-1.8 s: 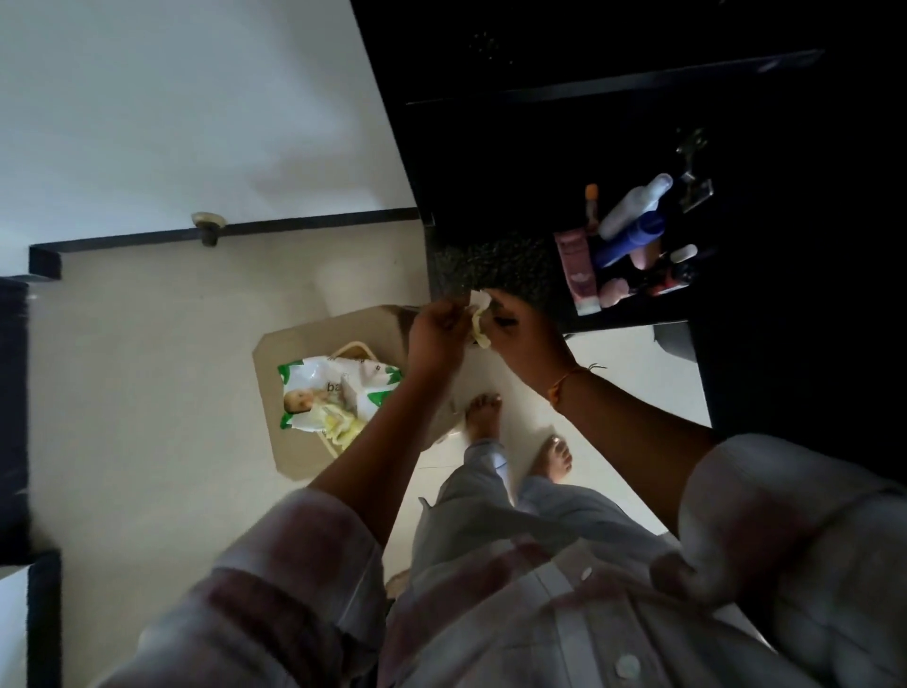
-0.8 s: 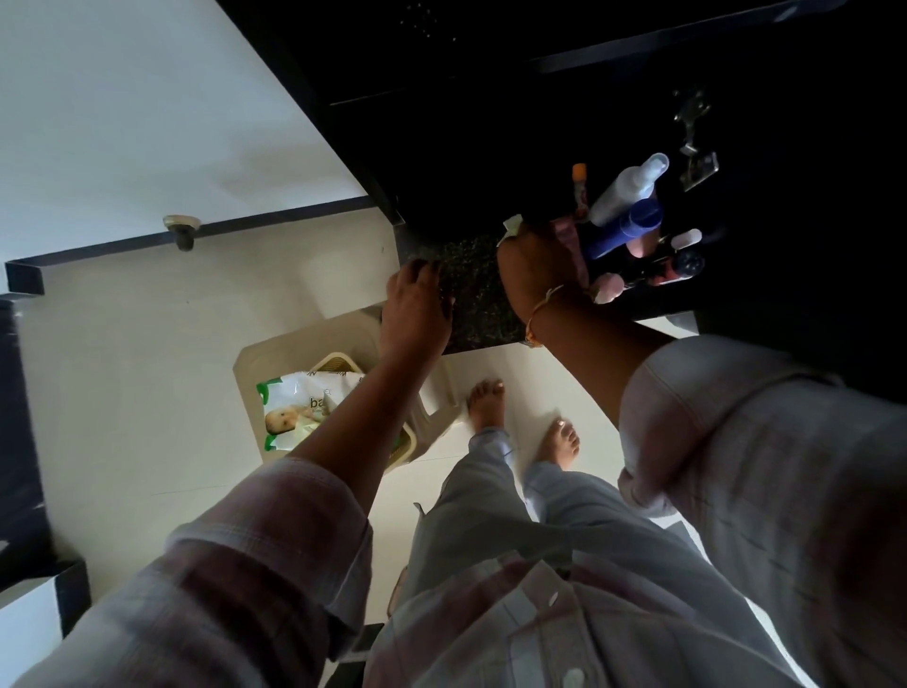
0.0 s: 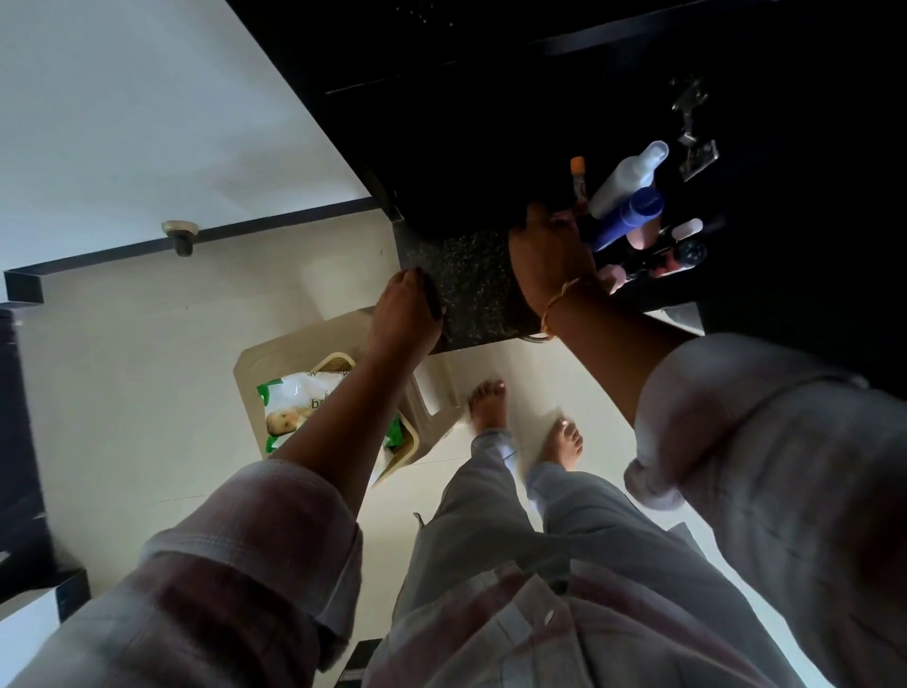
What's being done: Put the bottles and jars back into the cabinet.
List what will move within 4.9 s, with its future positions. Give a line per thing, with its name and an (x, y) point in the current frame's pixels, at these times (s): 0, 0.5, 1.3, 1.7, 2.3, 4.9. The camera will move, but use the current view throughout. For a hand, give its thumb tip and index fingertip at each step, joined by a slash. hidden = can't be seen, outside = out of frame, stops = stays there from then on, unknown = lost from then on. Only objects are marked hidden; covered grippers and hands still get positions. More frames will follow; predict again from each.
crumpled pale yellow wipe: (529, 249) (540, 268) (485, 303) (458, 320) (440, 334) (463, 325)
left hand: (441, 301)/(423, 275) (435, 305)/(424, 277) (431, 308)/(422, 274) (427, 306)/(426, 283) (410, 321)/(409, 292) (420, 330)/(420, 290)
right hand: (544, 247)/(540, 241) (535, 309)/(535, 311) (499, 229)/(496, 225) (472, 334)/(464, 336) (468, 347)/(458, 352) (486, 329)/(471, 322)

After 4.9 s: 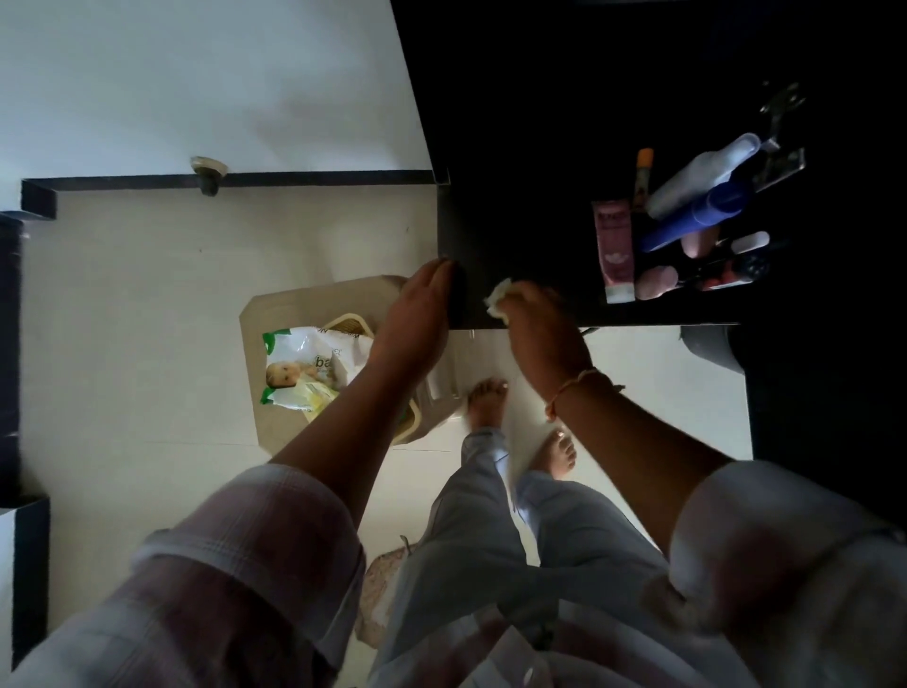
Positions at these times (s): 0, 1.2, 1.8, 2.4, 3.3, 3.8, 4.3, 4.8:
crumpled pale yellow wipe: (499, 299) (413, 345) (335, 366) (329, 372) stops
blue lotion bottle: (694, 217) (694, 217) (694, 217) (694, 217) (698, 218) (694, 215) (691, 204) (704, 180)
white spray bottle: (700, 176) (700, 176) (700, 176) (700, 176) (700, 176) (703, 174) (710, 170) (730, 170)
left hand: (449, 300)/(457, 258) (412, 369)/(402, 336) (337, 392)/(317, 357) (468, 375)/(457, 312) (726, 255)/(753, 192) (722, 228)/(742, 187) (724, 200)/(745, 152) (746, 183)/(751, 135)
right hand: (518, 312)/(502, 302) (412, 357)/(415, 345) (386, 386)/(376, 360) (488, 365)/(490, 308) (754, 240)/(787, 180) (772, 182)/(757, 113) (767, 167)/(732, 138) (808, 145)/(775, 130)

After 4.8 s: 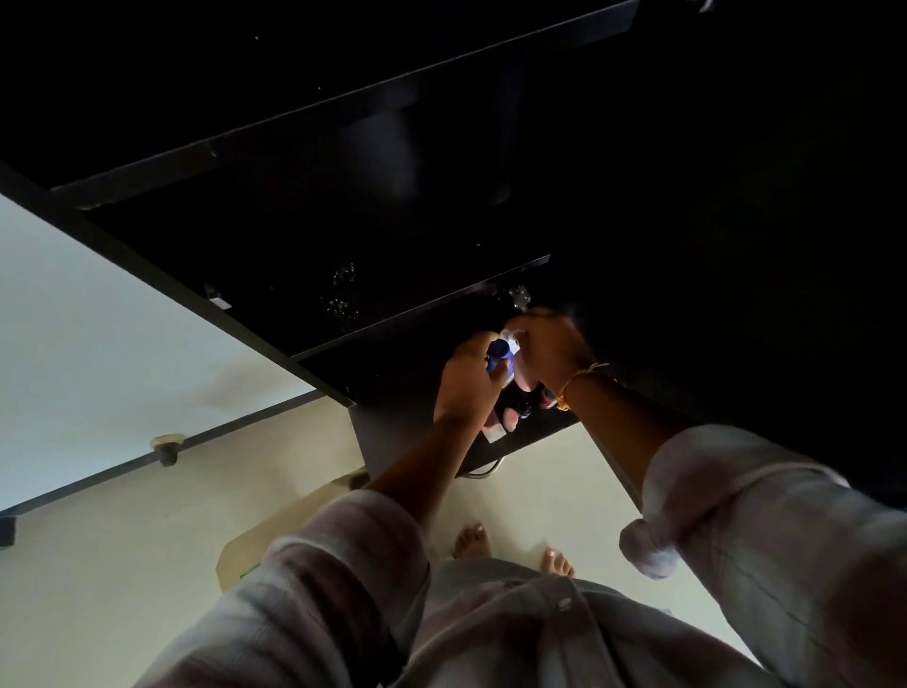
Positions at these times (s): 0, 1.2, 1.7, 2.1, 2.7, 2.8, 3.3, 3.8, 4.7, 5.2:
blue lotion bottle: (497, 356) (299, 246) (296, 238) (300, 246) (308, 263) stops
white spray bottle: (512, 343) (425, 234) (426, 223) stops
left hand: (506, 362)/(496, 337) (304, 238)/(268, 205) (310, 235)/(264, 200) (329, 255)/(272, 221) (404, 328)/(351, 272) (438, 363)/(400, 313) (482, 440)/(474, 419) (521, 442)/(502, 412) (516, 416)/(516, 399) (502, 420)/(505, 404)
right hand: (525, 334)/(509, 329) (416, 187)/(420, 172) (402, 194)/(410, 155) (401, 210)/(417, 152) (437, 266)/(462, 214) (454, 301)/(474, 255) (541, 401)/(545, 385) (553, 424)/(559, 412) (547, 386)/(551, 385) (553, 392)/(558, 388)

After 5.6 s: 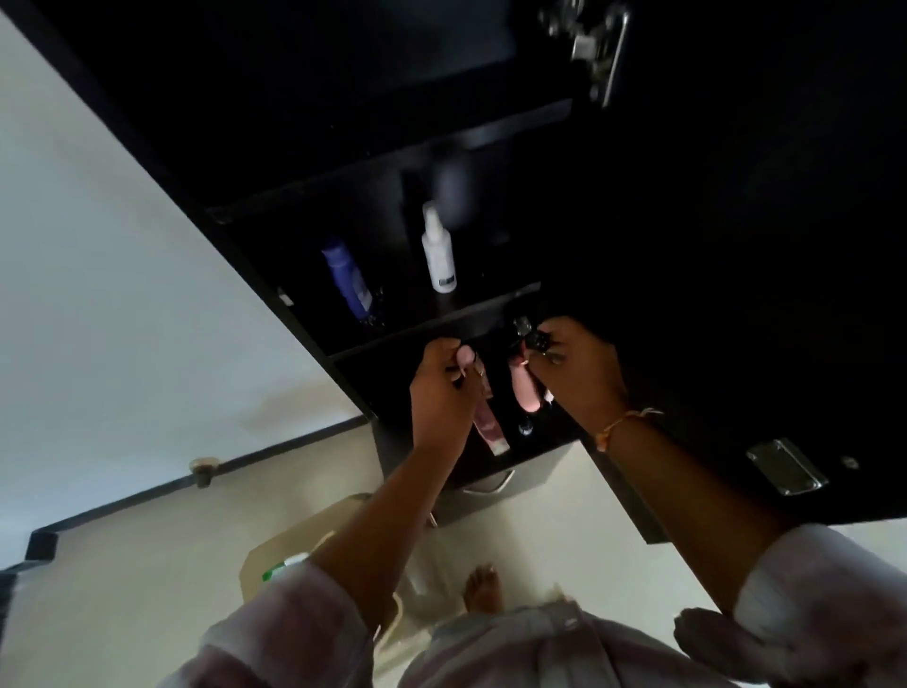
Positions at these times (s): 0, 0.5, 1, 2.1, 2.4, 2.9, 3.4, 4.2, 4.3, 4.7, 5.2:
small pink-capped bottle: (468, 360) (396, 158) hidden outside outside outside stops
red and black bottle: (534, 345) (502, 164) outside outside outside outside stops
left hand: (475, 354)/(465, 347) (391, 145)/(368, 89) unknown
right hand: (527, 355)/(532, 334) (530, 112)/(541, 73) unknown

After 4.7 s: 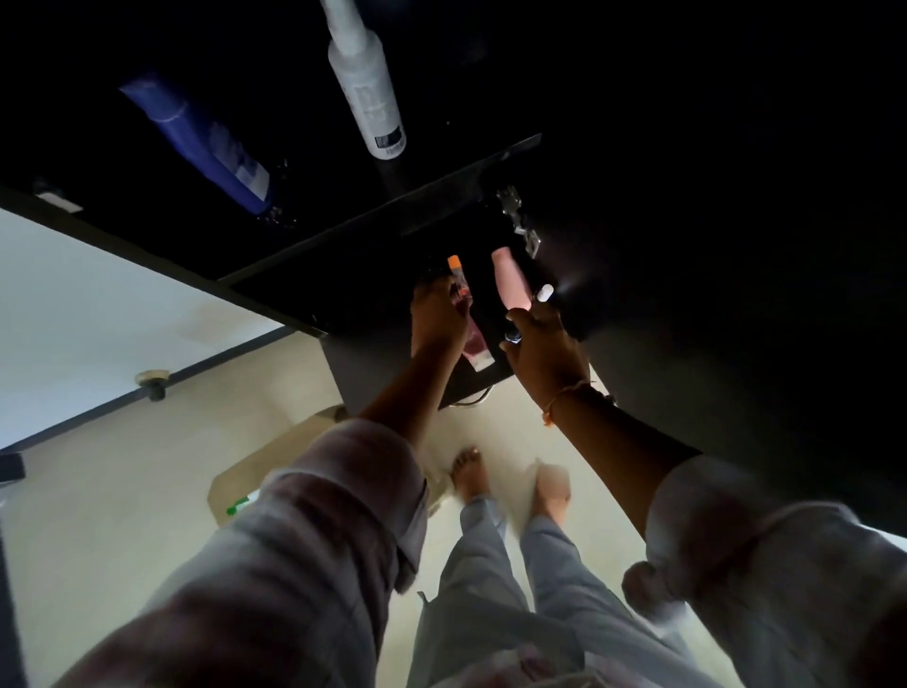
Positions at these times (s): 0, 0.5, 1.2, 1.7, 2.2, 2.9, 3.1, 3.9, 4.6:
slim orange-capped tube: (458, 274) (459, 264) (449, 299) (197, 154) hidden hidden hidden hidden hidden
blue nail polish with black cap: (512, 335) (511, 335) (520, 309) (448, 161) hidden hidden hidden hidden hidden
left hand: (469, 296)/(458, 276) (469, 277)/(462, 275) (464, 316)/(455, 300) (309, 190)/(265, 164) unknown
right hand: (504, 344)/(509, 318) (513, 335)/(507, 328) (517, 305)/(523, 287) (443, 145)/(445, 76) unknown

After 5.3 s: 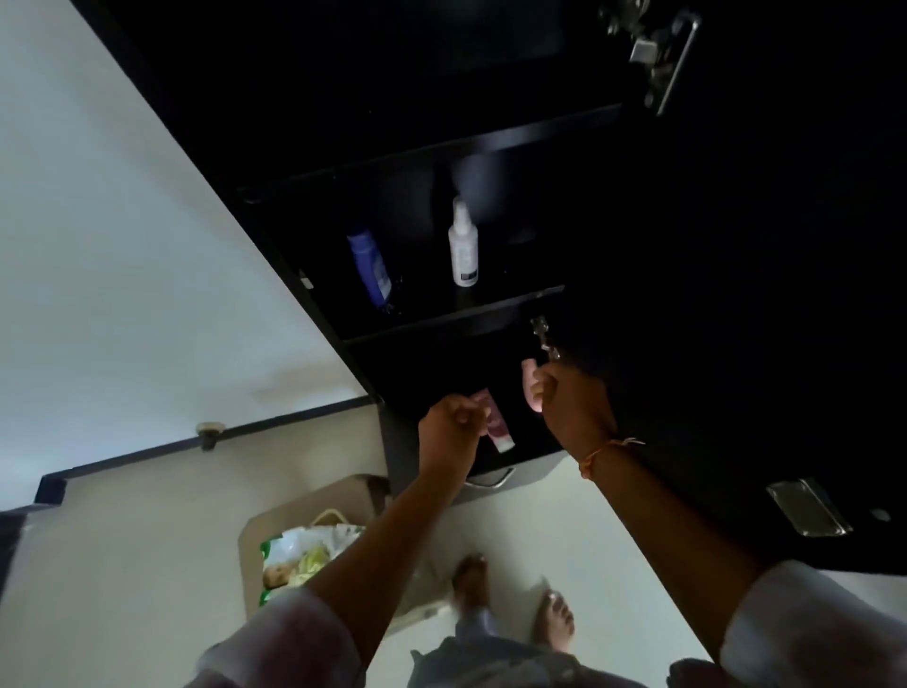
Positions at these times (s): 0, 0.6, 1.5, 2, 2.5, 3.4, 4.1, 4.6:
dark pink squeeze tube: (493, 420) (490, 414) (474, 409) (466, 411) (458, 413) (414, 199) (393, 86) (387, 99)
peach pink curved bottle: (531, 384) (531, 384) (530, 379) (506, 395) (490, 414) (522, 207) (486, 69) (483, 70)
left hand: (484, 412)/(486, 421) (511, 434)/(485, 434) (489, 426)/(471, 429) (477, 427)/(465, 431) (452, 430)/(452, 440) (369, 250)/(371, 216) (344, 116)/(360, 74) (360, 95)/(355, 110)
right hand: (546, 385)/(536, 378) (539, 423)/(543, 415) (522, 396)/(522, 379) (503, 406)/(520, 388) (488, 428)/(503, 417) (523, 231)/(540, 198) (537, 78)/(512, 64) (518, 82)/(512, 87)

